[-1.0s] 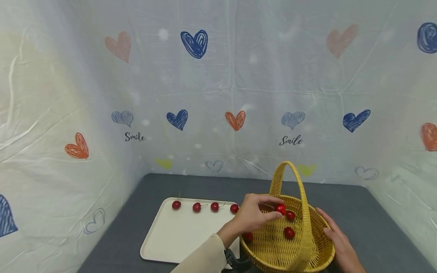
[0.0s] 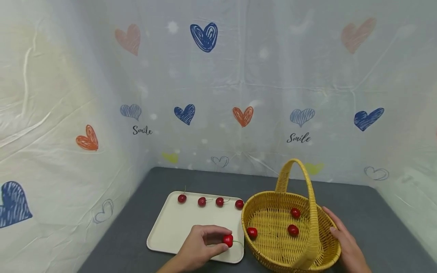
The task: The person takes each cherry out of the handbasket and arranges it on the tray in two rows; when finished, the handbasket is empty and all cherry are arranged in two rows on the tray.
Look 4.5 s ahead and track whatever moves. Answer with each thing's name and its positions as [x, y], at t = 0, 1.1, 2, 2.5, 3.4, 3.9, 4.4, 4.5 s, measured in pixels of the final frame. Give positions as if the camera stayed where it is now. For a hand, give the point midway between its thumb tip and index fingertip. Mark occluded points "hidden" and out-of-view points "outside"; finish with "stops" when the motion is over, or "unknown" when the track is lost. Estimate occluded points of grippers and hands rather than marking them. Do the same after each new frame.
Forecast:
left hand: [229, 240] [231, 241] [246, 225] [273, 223] [300, 224] [296, 237] [296, 243] [296, 243]

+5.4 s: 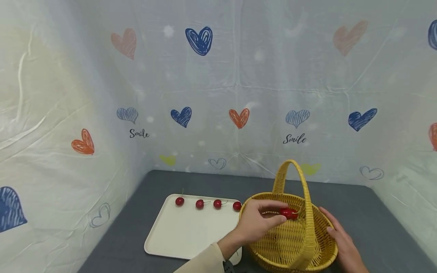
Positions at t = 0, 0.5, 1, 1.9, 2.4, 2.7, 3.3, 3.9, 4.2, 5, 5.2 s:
red cherry: [285, 213] [236, 224] [198, 234] [207, 240] stops
left hand: [285, 213] [235, 222] [197, 234] [209, 241] [207, 236] [210, 230] [247, 231] [257, 234] [264, 233] [275, 240] [276, 235]

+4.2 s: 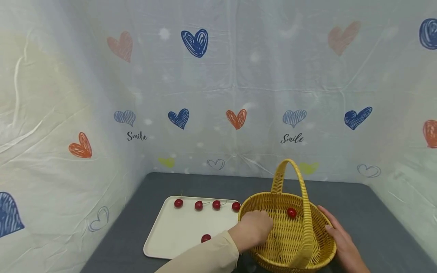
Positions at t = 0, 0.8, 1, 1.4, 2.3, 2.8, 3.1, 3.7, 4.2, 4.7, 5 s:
red cherry: hidden hidden hidden [274, 227] [280, 227] [272, 217] [252, 224] [196, 224] [184, 229] [185, 233] [185, 237]
left hand: [263, 233] [274, 240] [275, 234] [272, 232] [281, 229] [273, 217] [252, 223] [197, 224] [186, 230] [187, 235] [188, 236]

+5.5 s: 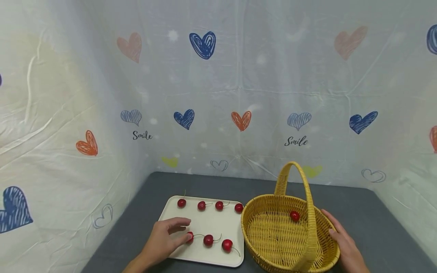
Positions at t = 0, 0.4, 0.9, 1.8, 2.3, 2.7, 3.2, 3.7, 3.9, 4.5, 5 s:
red cherry: [295, 216] [295, 216] [295, 216] [295, 216] [295, 216] [295, 216] [294, 218] [289, 227] [288, 230] [282, 224] [219, 216]
left hand: [191, 230] [197, 224] [227, 217] [287, 207] [298, 214] [299, 218] [294, 225] [290, 228] [290, 234] [284, 225] [221, 219]

